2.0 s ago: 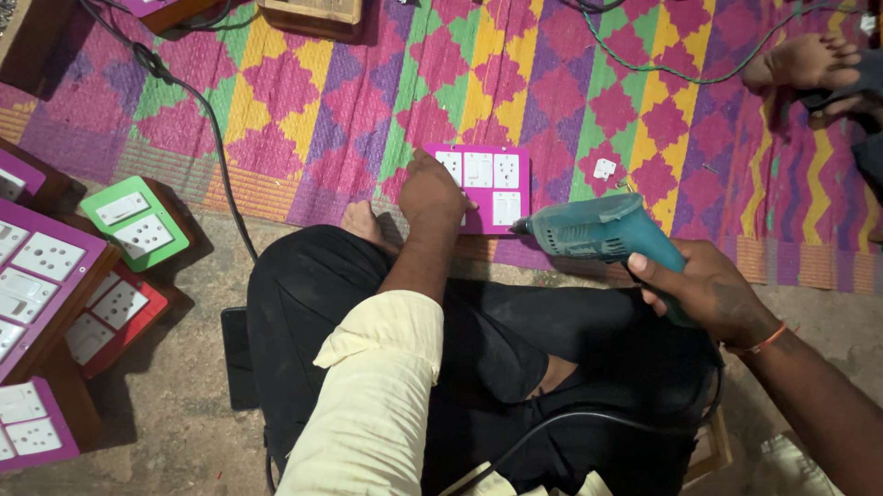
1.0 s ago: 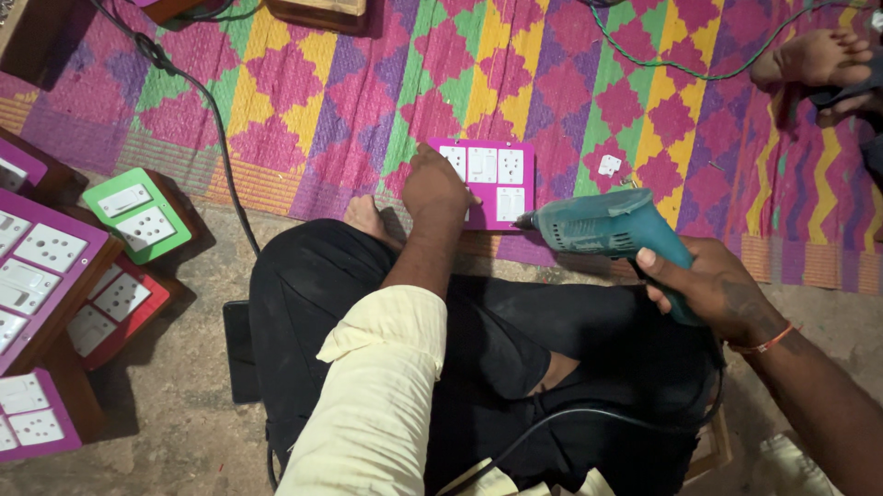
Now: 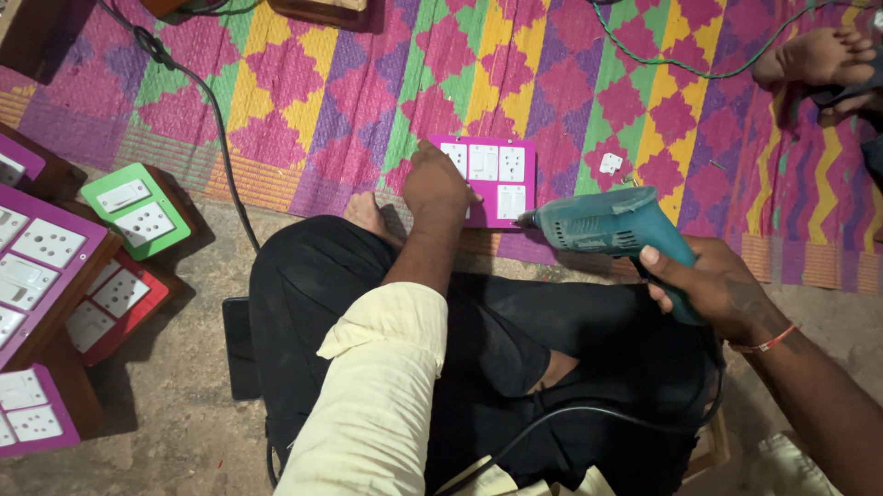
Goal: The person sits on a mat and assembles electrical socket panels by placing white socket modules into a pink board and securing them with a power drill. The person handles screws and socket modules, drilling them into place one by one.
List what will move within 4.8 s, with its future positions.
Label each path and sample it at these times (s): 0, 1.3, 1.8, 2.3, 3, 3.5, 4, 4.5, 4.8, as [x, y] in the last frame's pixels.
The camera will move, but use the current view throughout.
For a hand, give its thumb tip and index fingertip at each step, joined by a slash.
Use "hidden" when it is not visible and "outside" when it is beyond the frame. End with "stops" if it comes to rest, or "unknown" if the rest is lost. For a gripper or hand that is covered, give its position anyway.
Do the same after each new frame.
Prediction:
teal power drill: [614, 223] [603, 246] [604, 246] [608, 245] stops
right hand: [646, 249]/[646, 276] [633, 285]/[641, 311] stops

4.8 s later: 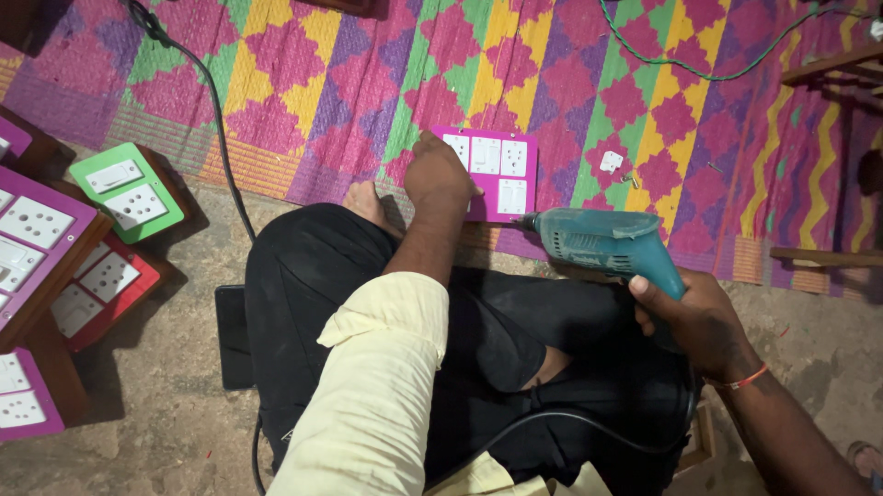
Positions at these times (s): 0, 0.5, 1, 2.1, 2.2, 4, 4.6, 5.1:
teal power drill: [611, 241] [609, 243] [607, 242] [605, 239] [603, 236] hidden hidden [563, 250]

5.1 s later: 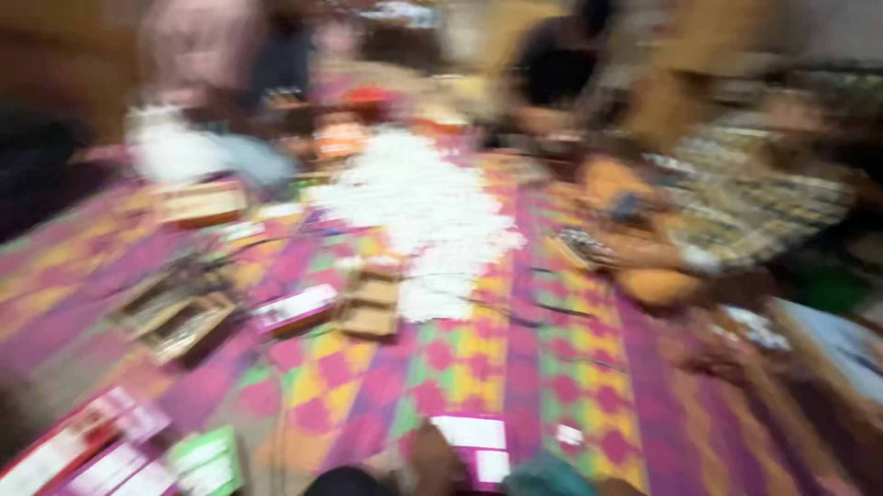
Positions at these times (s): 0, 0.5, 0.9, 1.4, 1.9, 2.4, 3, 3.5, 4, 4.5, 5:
teal power drill: [549, 479] [573, 470] [592, 461] [543, 397] [533, 391] [533, 392] [531, 393] [531, 393] [528, 393] stops
left hand: [467, 464]/[434, 412] [436, 444]/[390, 401] [475, 443]/[432, 404] [473, 447]/[426, 409] [461, 442]/[425, 410] [470, 446]/[425, 408] [465, 443]/[424, 409] stops
right hand: [413, 472]/[417, 457] [408, 461]/[412, 442] [611, 493]/outside [555, 416]/[575, 434] [544, 411]/[562, 427] [544, 412]/[565, 428] [543, 412]/[563, 429] [542, 411]/[562, 428] [539, 412]/[563, 431] [536, 412]/[561, 430] [531, 415]/[570, 436]

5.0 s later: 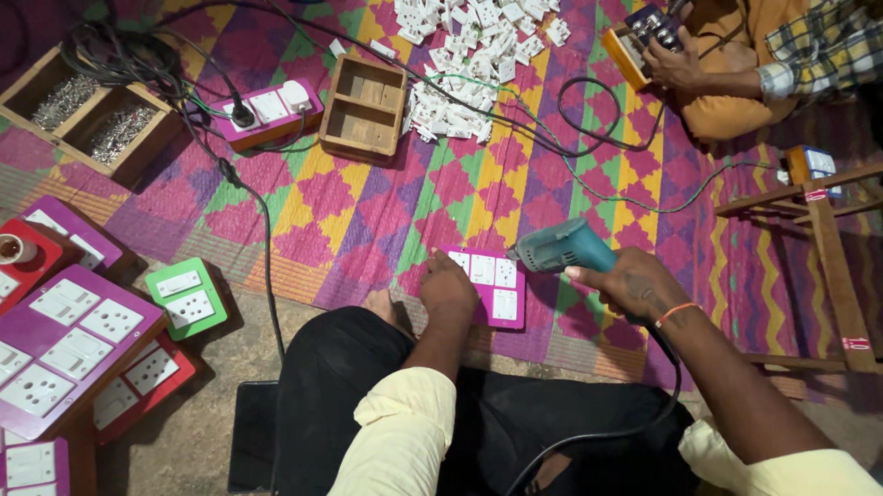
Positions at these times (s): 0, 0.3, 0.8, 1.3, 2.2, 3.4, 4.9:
teal power drill: [563, 248] [562, 244] [561, 243] [563, 244] [575, 248] [518, 236] [513, 236]
right hand: [570, 276]/[612, 302] [567, 273]/[610, 298] [565, 271]/[608, 294] [568, 271]/[611, 292] [584, 272]/[603, 289] [529, 261]/[557, 279] [521, 261]/[556, 281]

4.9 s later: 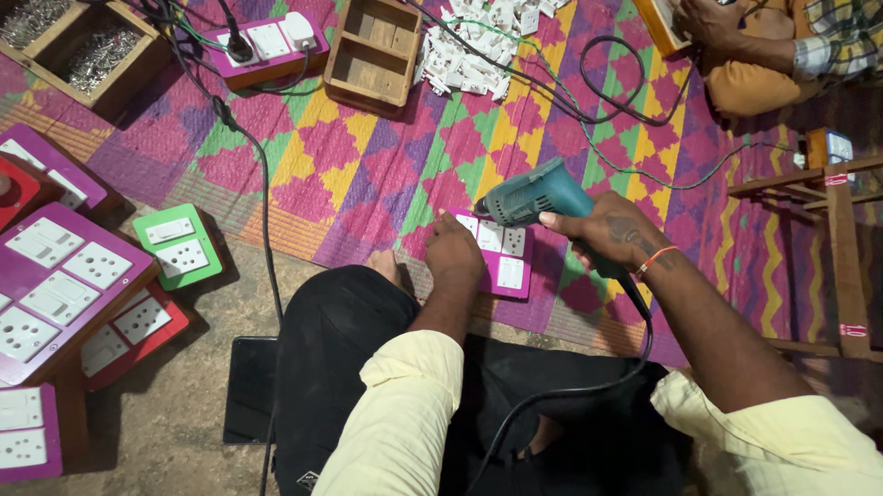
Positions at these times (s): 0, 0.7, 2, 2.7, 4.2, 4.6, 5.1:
teal power drill: [535, 196] [533, 196] [524, 188] [525, 186] [546, 309] stops
left hand: [466, 241]/[438, 211] [466, 237]/[437, 207] [468, 241]/[439, 209] [481, 252]/[440, 210] [465, 265]/[437, 247] stops
right hand: [542, 222]/[576, 246] [540, 223]/[571, 245] [524, 217]/[572, 241] [525, 217]/[571, 239] [559, 348]/[572, 362] [555, 350]/[568, 365] [555, 348]/[563, 356]

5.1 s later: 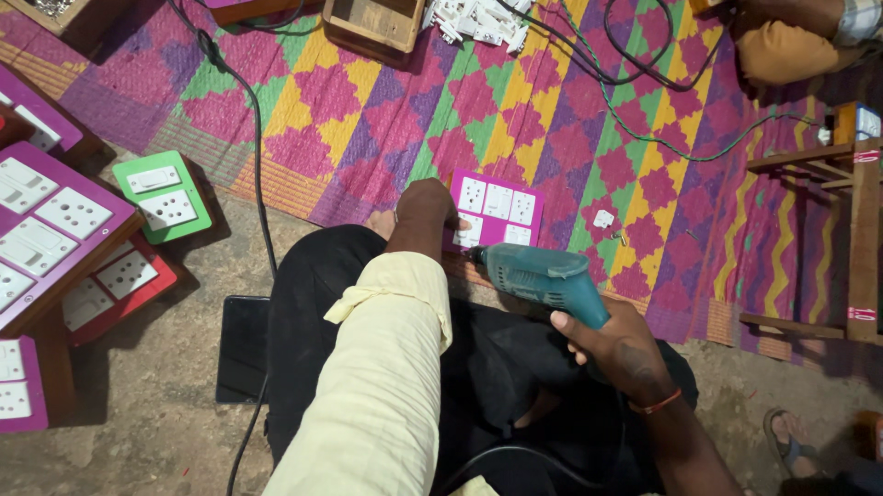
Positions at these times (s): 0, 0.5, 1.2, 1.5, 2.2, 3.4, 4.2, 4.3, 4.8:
teal power drill: [544, 277] [537, 275] [534, 269] [528, 267] [531, 266] [670, 336] [651, 327] stops
pink socket board: [494, 219] [494, 219] [494, 219] [494, 219] [494, 219] [525, 224] [205, 163] [139, 272] [48, 385]
left hand: [466, 228]/[434, 209] [464, 228]/[435, 208] [464, 230]/[436, 210] [463, 231]/[434, 211] [465, 232]/[437, 214] [521, 272]/[569, 201] [269, 265]/[211, 109] [232, 333]/[132, 208] [161, 414]/[4, 346]
right hand: [555, 316]/[564, 325] [547, 316]/[569, 334] [540, 310]/[568, 329] [532, 310]/[563, 323] [540, 305]/[559, 314] [704, 371]/[647, 362] [689, 324]/[627, 319] stops

